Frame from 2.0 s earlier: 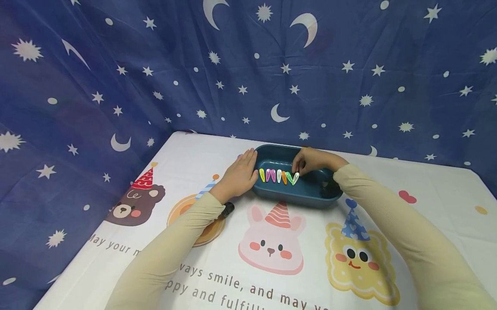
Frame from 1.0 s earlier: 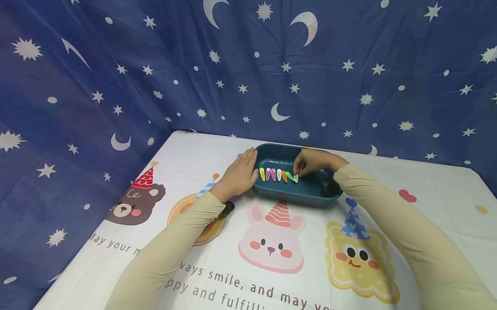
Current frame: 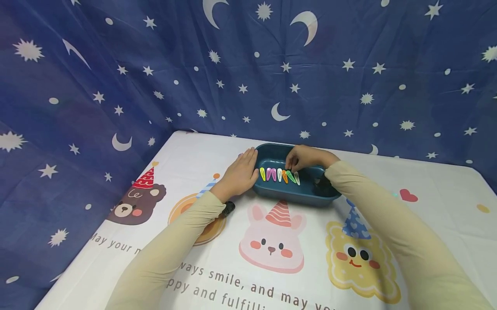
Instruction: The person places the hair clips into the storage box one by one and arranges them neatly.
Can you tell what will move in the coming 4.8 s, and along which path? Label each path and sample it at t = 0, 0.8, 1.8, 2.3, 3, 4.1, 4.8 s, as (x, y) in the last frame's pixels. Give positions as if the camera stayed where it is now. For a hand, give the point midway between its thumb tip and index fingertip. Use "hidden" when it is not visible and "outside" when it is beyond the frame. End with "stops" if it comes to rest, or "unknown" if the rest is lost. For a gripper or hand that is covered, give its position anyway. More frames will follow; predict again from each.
right hand: (290, 171) (293, 168) (296, 161) (311, 162) (348, 167) (391, 185) (395, 195)

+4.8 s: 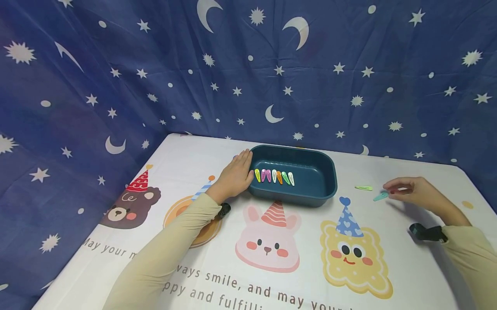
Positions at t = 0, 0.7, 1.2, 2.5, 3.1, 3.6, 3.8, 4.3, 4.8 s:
light blue hair clip: (381, 196) (380, 196) (380, 196) (380, 197) (380, 196) (380, 194) (381, 190) (377, 177) (361, 166)
right hand: (385, 193) (384, 195) (384, 197) (385, 198) (385, 199) (387, 195) (387, 192) (383, 177) (365, 166)

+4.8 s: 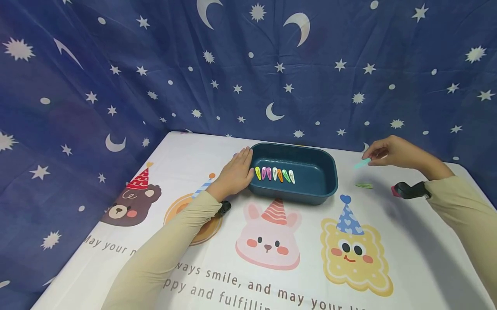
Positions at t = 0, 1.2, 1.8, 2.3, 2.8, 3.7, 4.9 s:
light blue hair clip: (362, 164) (323, 164) (309, 168) (302, 172) (300, 175) (297, 177) (298, 179)
right hand: (366, 164) (326, 162) (311, 166) (304, 169) (301, 172) stops

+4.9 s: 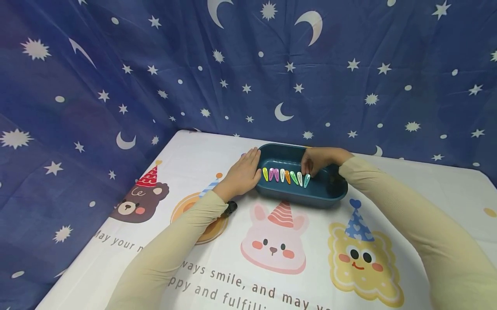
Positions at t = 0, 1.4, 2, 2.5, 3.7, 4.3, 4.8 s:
right hand: (308, 177) (312, 159) (330, 157) (354, 164) (386, 186) (384, 190) (381, 192)

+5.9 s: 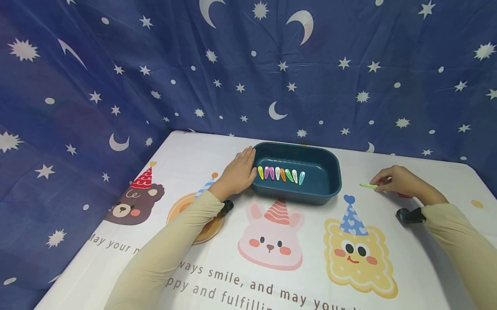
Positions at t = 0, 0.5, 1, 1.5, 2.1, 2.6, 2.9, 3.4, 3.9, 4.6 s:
lime green hair clip: (369, 185) (369, 186) (370, 187) (372, 186) (371, 169) (355, 160) (343, 160) (330, 164) (317, 171) (312, 177)
right hand: (372, 189) (373, 189) (373, 189) (374, 188) (374, 170) (358, 162) (347, 160) (332, 163) (319, 170) (314, 175)

